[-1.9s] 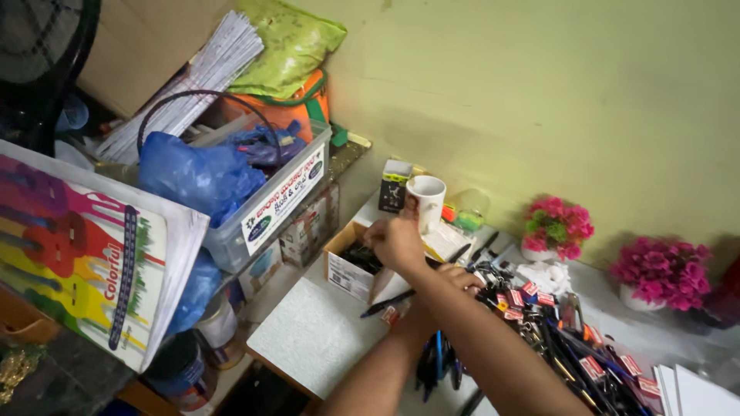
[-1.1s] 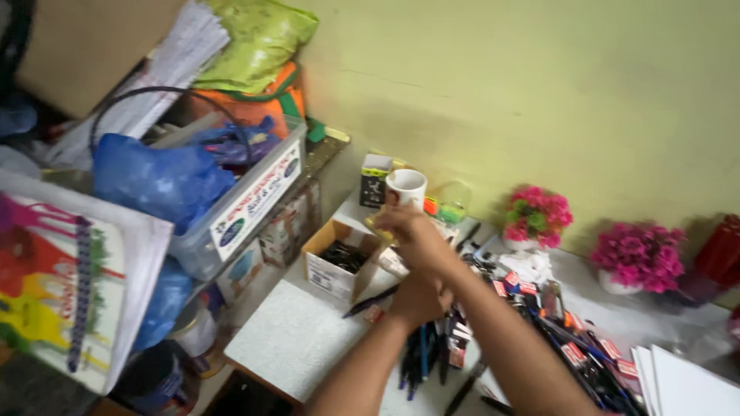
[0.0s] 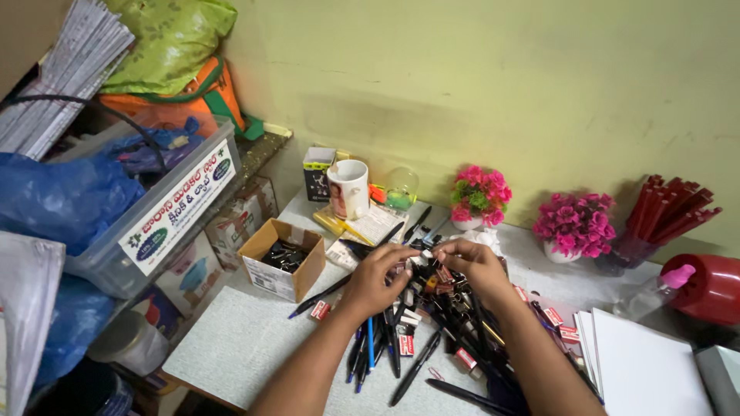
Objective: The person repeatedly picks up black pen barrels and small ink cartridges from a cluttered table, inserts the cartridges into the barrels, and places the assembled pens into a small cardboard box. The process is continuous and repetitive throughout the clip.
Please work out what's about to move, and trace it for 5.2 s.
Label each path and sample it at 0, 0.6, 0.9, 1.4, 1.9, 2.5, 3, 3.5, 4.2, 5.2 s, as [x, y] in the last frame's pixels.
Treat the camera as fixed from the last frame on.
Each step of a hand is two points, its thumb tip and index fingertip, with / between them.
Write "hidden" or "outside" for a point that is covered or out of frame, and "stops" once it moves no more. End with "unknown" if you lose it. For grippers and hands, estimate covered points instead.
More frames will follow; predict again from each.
black binder clip: hidden [416, 274] [412, 276] [412, 265] [403, 256] [410, 261] [404, 257] [417, 263] [418, 266] hidden
left hand: [408, 273]/[416, 253] [407, 276]/[412, 263] [406, 277]/[405, 266] [407, 269]/[405, 257] [399, 261]/[391, 242] [414, 268]/[408, 252] [414, 268]/[408, 248] [413, 274]/[410, 256] [410, 267]/[411, 260] [401, 268]/[405, 254]
right hand: [441, 258]/[438, 255] [427, 267]/[421, 267] [423, 279]/[418, 278] [421, 270]/[422, 267] [420, 278]/[420, 270] [421, 266]/[419, 265] [419, 266]/[413, 255] [418, 269]/[418, 247] [421, 271]/[420, 260] [285, 251]/[269, 246]

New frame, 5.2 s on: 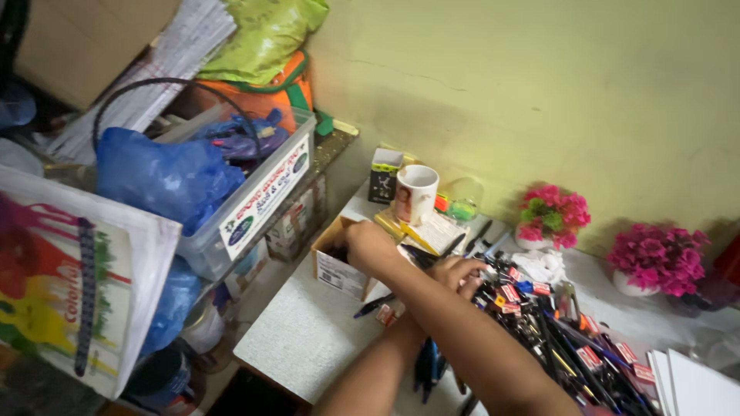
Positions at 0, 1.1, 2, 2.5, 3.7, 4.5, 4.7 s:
left hand: [475, 280]/[479, 267] [448, 294]/[453, 303] [512, 305]/[512, 286] [489, 296]/[490, 283] [484, 278]/[477, 275] [360, 258]/[360, 252] [357, 254]/[361, 249]
right hand: [353, 250]/[337, 243] [511, 327]/[504, 312] [508, 296]/[503, 288] [509, 308]/[502, 287] [511, 308]/[509, 288] [543, 282]/[539, 266] [558, 286]/[553, 271]

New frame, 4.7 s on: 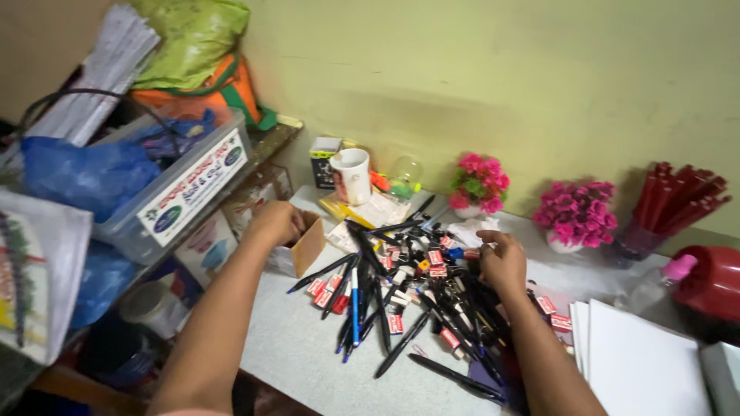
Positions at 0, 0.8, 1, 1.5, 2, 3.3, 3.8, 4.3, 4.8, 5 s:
crumpled white tissue: [472, 230] [461, 233] [463, 233] [467, 233] hidden [536, 253] stops
left hand: [297, 230]/[302, 226] [414, 266]/[410, 255] [409, 256]/[406, 250] [407, 251]/[407, 247] [403, 250]/[404, 245] [399, 250]/[402, 245] [407, 259]/[407, 239] [408, 261]/[409, 240] [392, 245]/[403, 241] [389, 247]/[403, 244]
right hand: [482, 246]/[479, 233] [486, 238]/[474, 227] [461, 239]/[458, 222] [480, 250]/[473, 243] [433, 217]/[420, 203] [454, 243]/[433, 214] [451, 234]/[433, 216] [476, 206]/[494, 184] [485, 241]/[479, 230] [440, 266]/[429, 253]

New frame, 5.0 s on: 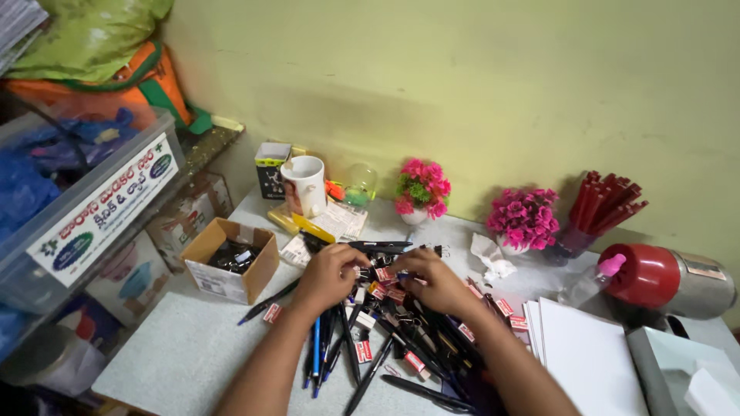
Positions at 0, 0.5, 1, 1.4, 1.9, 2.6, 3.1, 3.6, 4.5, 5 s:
black binder clip: hidden hidden [393, 274] [392, 281] [386, 266] [389, 271] [359, 253] hidden hidden hidden
left hand: [351, 268]/[365, 263] [381, 274]/[372, 270] [398, 288]/[387, 268] [385, 285]/[388, 275] [389, 280]/[387, 250] [381, 270]/[380, 264] [351, 250]/[348, 245] [247, 229]/[256, 218] [367, 307]/[375, 300] [380, 276]/[382, 273]
right hand: [405, 283]/[393, 271] [400, 316]/[398, 307] [403, 279]/[398, 263] [400, 272]/[406, 265] [395, 273]/[389, 265] [399, 272]/[387, 265] [400, 274]/[395, 257] [407, 266]/[399, 256] [408, 292]/[401, 284] [390, 297]/[389, 273]

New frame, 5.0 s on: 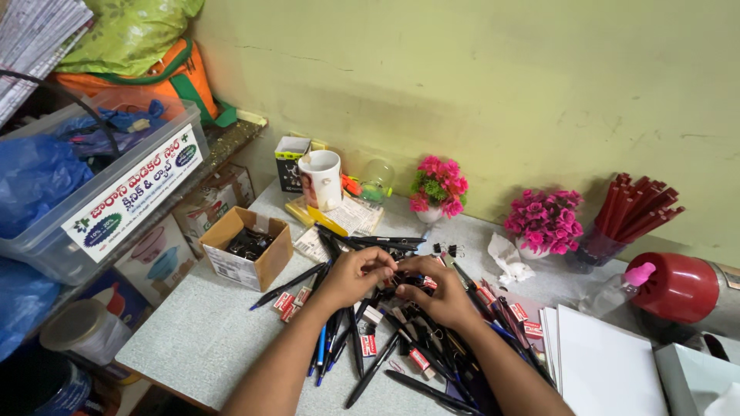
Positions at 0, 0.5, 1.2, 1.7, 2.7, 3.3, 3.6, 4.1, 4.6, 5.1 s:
small pink paper clip: [393, 275] [401, 269] [408, 265] [402, 270] [404, 267] [424, 239] hidden hidden hidden hidden
left hand: [391, 271]/[394, 268] [395, 269]/[396, 264] [395, 285]/[393, 286] [402, 272]/[412, 259] [394, 266]/[396, 258] [391, 268]/[384, 240] [391, 262]/[391, 244] [389, 279]/[392, 262] [367, 258]/[372, 250] [374, 262]/[382, 256]
right hand: [400, 293]/[400, 269] [411, 280]/[408, 263] [423, 262]/[418, 258] [413, 272]/[409, 270] [411, 270]/[414, 266] [431, 241]/[432, 244] [320, 224]/[325, 216] [264, 247]/[253, 246] [463, 236]/[455, 232] [519, 279]/[512, 270]

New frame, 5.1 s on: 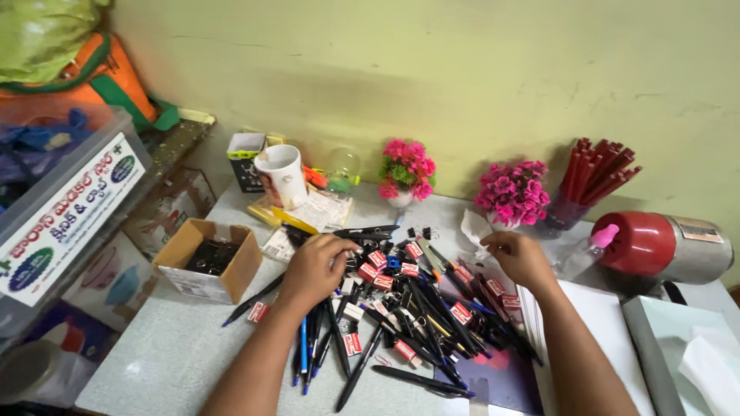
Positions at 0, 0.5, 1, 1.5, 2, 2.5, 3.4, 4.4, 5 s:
black binder clip: hidden hidden hidden hidden [382, 240] [374, 244] [369, 242] [370, 250] [215, 226]
left hand: [344, 254]/[352, 247] [349, 254]/[356, 247] [366, 260]/[374, 242] [368, 250]/[371, 240] [364, 248]/[376, 241] [372, 258]/[371, 244] [358, 249]/[362, 241] [366, 254]/[360, 253] [194, 226]/[197, 229]
right hand: [491, 251]/[485, 243] [478, 275]/[473, 266] [445, 247]/[442, 243] [438, 252]/[434, 232] [391, 251]/[388, 236] [379, 249]/[383, 246] [376, 249]/[380, 240] [377, 253]/[379, 247] [382, 241]/[376, 234]

